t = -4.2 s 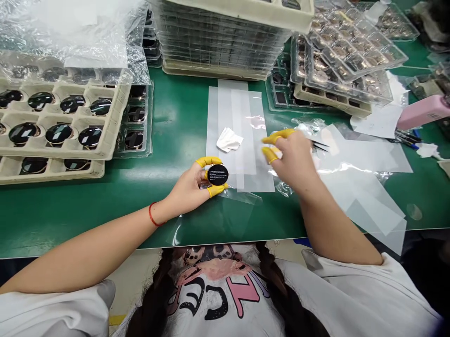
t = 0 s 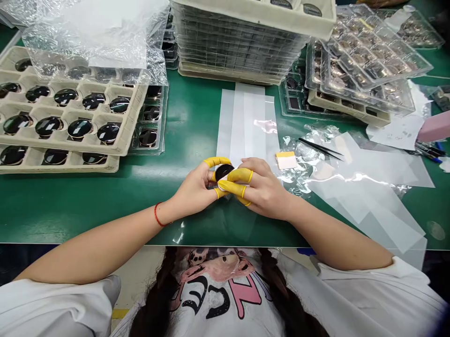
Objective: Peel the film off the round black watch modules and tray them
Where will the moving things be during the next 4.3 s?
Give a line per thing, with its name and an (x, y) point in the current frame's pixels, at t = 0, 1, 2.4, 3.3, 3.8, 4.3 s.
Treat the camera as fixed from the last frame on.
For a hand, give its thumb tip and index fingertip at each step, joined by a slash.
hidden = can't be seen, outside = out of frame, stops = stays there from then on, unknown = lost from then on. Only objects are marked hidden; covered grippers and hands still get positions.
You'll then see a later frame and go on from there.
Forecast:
round black watch module: (224, 173) (225, 176) (221, 170) (230, 179) stops
crumpled white wiping cloth: (219, 178) (218, 169) (259, 139) stops
round clear film with white text: hidden hidden (237, 167) (231, 180) stops
right hand: (233, 190)/(221, 190) (239, 175)/(223, 173) (240, 166)/(237, 166) (236, 174)/(241, 176) stops

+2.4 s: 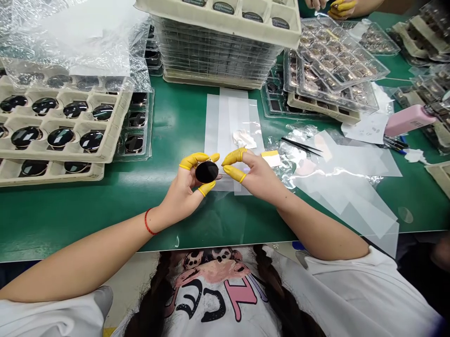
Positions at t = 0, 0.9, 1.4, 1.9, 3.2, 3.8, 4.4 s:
round black watch module: (207, 172) (216, 181) (217, 181) (217, 181) (214, 177) stops
small white and yellow scraper card: (271, 158) (271, 158) (271, 158) (271, 158) (271, 159) (273, 163) (216, 181)
round clear film with white text: (222, 168) (216, 181) (216, 181) (217, 182) (214, 177) (214, 176) hidden
left hand: (216, 184)/(207, 162) (224, 195)/(219, 169) (223, 195)/(220, 170) (223, 195)/(220, 171) (221, 189)/(215, 167) stops
right hand: (225, 168)/(223, 168) (220, 175)/(226, 177) (221, 176)/(227, 177) (222, 175)/(226, 176) (275, 161)/(271, 149) (273, 169)/(275, 158) (231, 178)/(217, 179)

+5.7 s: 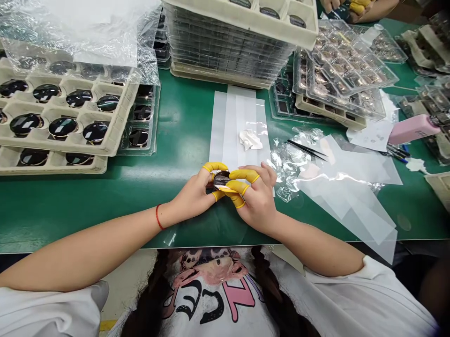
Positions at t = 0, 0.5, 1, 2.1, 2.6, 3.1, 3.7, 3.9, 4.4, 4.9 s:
round black watch module: (221, 180) (223, 181) (224, 178) outside hidden hidden hidden hidden hidden hidden
round black watch module: hidden hidden hidden hidden hidden (216, 171) (223, 179) (220, 174) (216, 168) (212, 168)
crumpled white wiping cloth: (250, 140) (250, 140) (250, 140) (250, 140) (250, 140) (250, 140) (250, 140) (250, 140) (248, 143) (216, 166)
small white and yellow scraper card: (225, 188) (230, 168) (279, 150) hidden (279, 148) stops
left hand: (227, 191)/(226, 171) (227, 194)/(226, 172) (230, 191)/(228, 168) (222, 184)/(224, 164) (224, 183)/(229, 171) (228, 186)/(223, 155) (231, 194)/(231, 166) (228, 189)/(225, 163) (224, 183)/(217, 160) (221, 182)/(216, 158)
right hand: (232, 188)/(228, 189) (238, 172)/(236, 173) (282, 145)/(283, 141) outside unknown

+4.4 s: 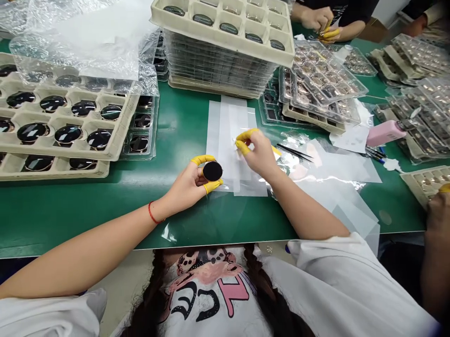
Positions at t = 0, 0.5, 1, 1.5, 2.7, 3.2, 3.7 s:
round black watch module: (212, 170) (209, 171) (210, 171) (205, 162) (193, 149) (193, 151) hidden
crumpled white wiping cloth: (241, 147) (212, 168) (210, 164) (226, 161) (230, 159) (230, 159) hidden
left hand: (220, 184)/(213, 163) (217, 183)/(212, 161) (217, 184)/(212, 161) (217, 175)/(204, 152) (206, 157)/(193, 143) (207, 159)/(194, 145) unknown
right hand: (236, 146)/(233, 147) (217, 168)/(211, 166) (216, 166)/(212, 164) (225, 168)/(222, 152) (335, 188)/(328, 183) (266, 183)/(261, 174) (146, 158)/(153, 158)

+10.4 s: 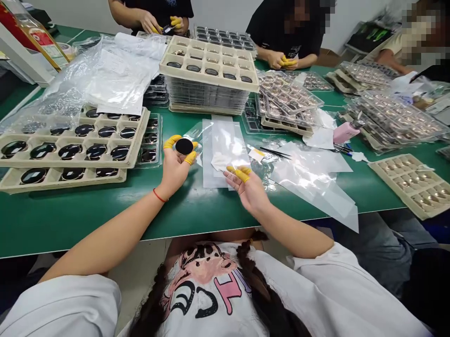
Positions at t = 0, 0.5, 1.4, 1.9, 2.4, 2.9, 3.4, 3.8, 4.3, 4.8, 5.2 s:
round black watch module: (184, 146) (200, 159) (192, 155) (208, 169) (210, 171) (209, 171) (209, 171) (209, 171) (209, 172) (209, 172) (206, 168)
clear sheet of printed film labels: (214, 154) (211, 202) stops
round clear film with white text: hidden hidden hidden (212, 162) (210, 169) (209, 170) (210, 170) (210, 170) (210, 171) (209, 172) (206, 168)
left hand: (196, 153)/(181, 141) (210, 171)/(199, 151) (202, 158)/(193, 151) (215, 179)/(209, 161) (216, 182)/(212, 162) (216, 181)/(211, 162) (216, 182)/(211, 163) (216, 182)/(211, 162) (216, 183)/(211, 162) (216, 181)/(211, 163) (214, 177)/(207, 161)
right hand: (232, 170)/(239, 170) (238, 164)/(237, 161) (221, 157)/(224, 155) (220, 154)/(224, 159) (210, 161)/(215, 166) (210, 163)/(214, 166) (210, 163)/(215, 166) (209, 164)/(215, 166) (209, 163)/(215, 166) (215, 157)/(217, 159) (256, 159)/(259, 150)

